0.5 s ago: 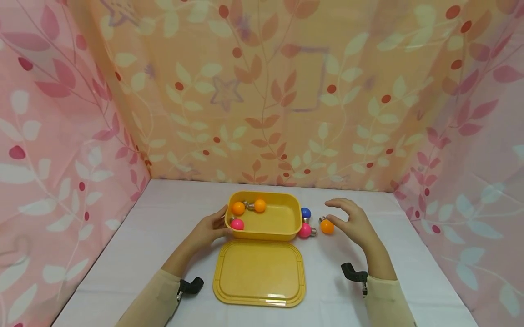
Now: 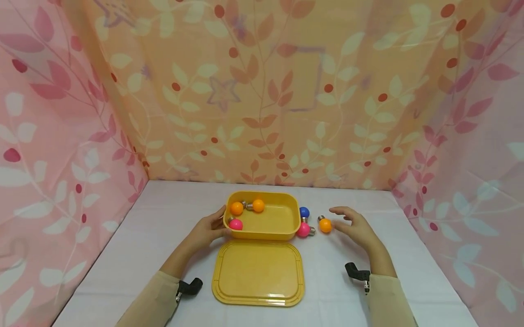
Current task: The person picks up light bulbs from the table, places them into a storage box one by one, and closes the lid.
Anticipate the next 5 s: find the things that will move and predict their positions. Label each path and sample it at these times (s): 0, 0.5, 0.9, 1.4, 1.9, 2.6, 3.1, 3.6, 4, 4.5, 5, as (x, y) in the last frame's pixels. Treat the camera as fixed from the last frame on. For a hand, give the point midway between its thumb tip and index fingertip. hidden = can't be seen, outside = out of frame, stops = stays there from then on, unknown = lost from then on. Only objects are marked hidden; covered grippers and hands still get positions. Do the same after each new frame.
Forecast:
orange light bulb: (325, 225) (325, 225) (325, 224) (325, 224) (326, 223) (325, 212) (318, 201) (302, 193) (289, 191) (278, 193) (265, 204)
right hand: (330, 217) (326, 222) (325, 224) (324, 223) (326, 224) (327, 213) (318, 201) (302, 192) (289, 191) (278, 193) (265, 205)

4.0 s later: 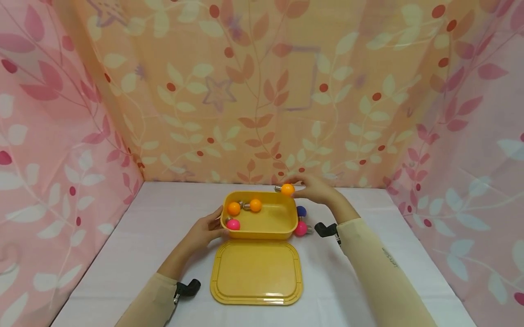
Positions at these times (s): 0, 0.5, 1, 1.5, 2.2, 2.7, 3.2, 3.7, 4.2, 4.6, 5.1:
orange light bulb: (287, 190) (276, 192) (262, 204) (256, 213) (253, 218) stops
right hand: (285, 190) (275, 192) (262, 204) (256, 212) (253, 218) (252, 218) (254, 211) (259, 208) (278, 213) (288, 219) (303, 214)

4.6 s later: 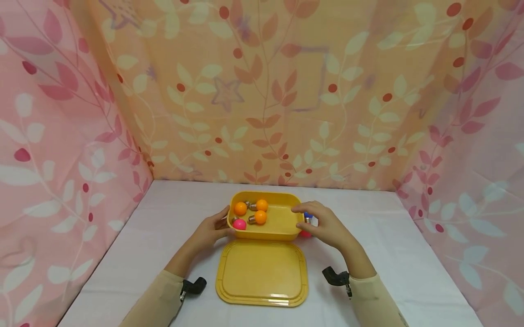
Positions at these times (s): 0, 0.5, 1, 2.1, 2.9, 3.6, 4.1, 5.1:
pink light bulb: (305, 233) (305, 233) (305, 233) (305, 233) (305, 233) (309, 230) (310, 228) (315, 214)
right hand: (294, 220) (309, 216) (318, 216) (317, 230) (313, 234) (314, 233) (317, 229) (322, 215)

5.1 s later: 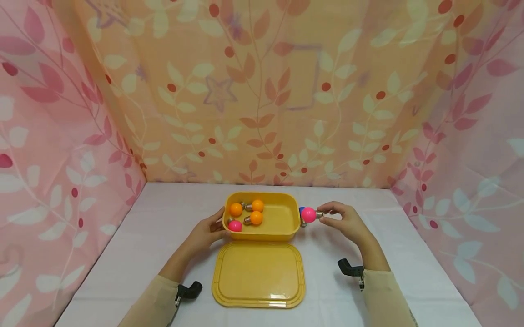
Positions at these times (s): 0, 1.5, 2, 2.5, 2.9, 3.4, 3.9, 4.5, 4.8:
pink light bulb: (310, 214) (284, 213) (271, 216) (259, 219) (255, 224) (252, 226) (252, 227) (265, 229) (265, 229)
right hand: (317, 215) (291, 212) (276, 212) (263, 215) (259, 219) (256, 224) (258, 227) (263, 219) (266, 216)

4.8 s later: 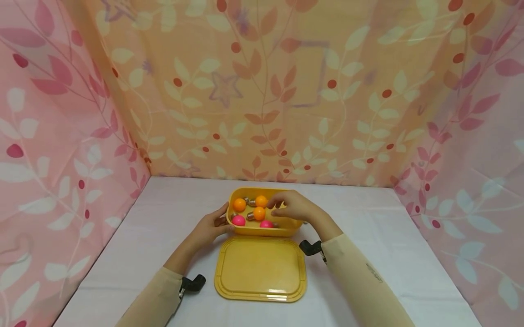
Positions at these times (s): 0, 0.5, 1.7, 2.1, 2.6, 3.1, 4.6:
right hand: (269, 212) (273, 214) (284, 218) (302, 208) (310, 208) (308, 212) (310, 215)

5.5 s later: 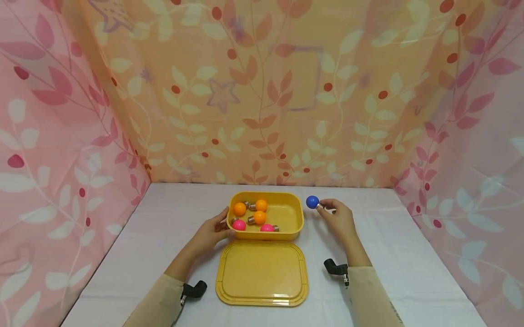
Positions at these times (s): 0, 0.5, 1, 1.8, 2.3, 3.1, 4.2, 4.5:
blue light bulb: (313, 202) (309, 199) (299, 197) (282, 192) (274, 205) (270, 211) (274, 216) (274, 216)
right hand: (319, 206) (316, 202) (307, 199) (286, 192) (277, 202) (271, 207) (274, 209) (276, 206)

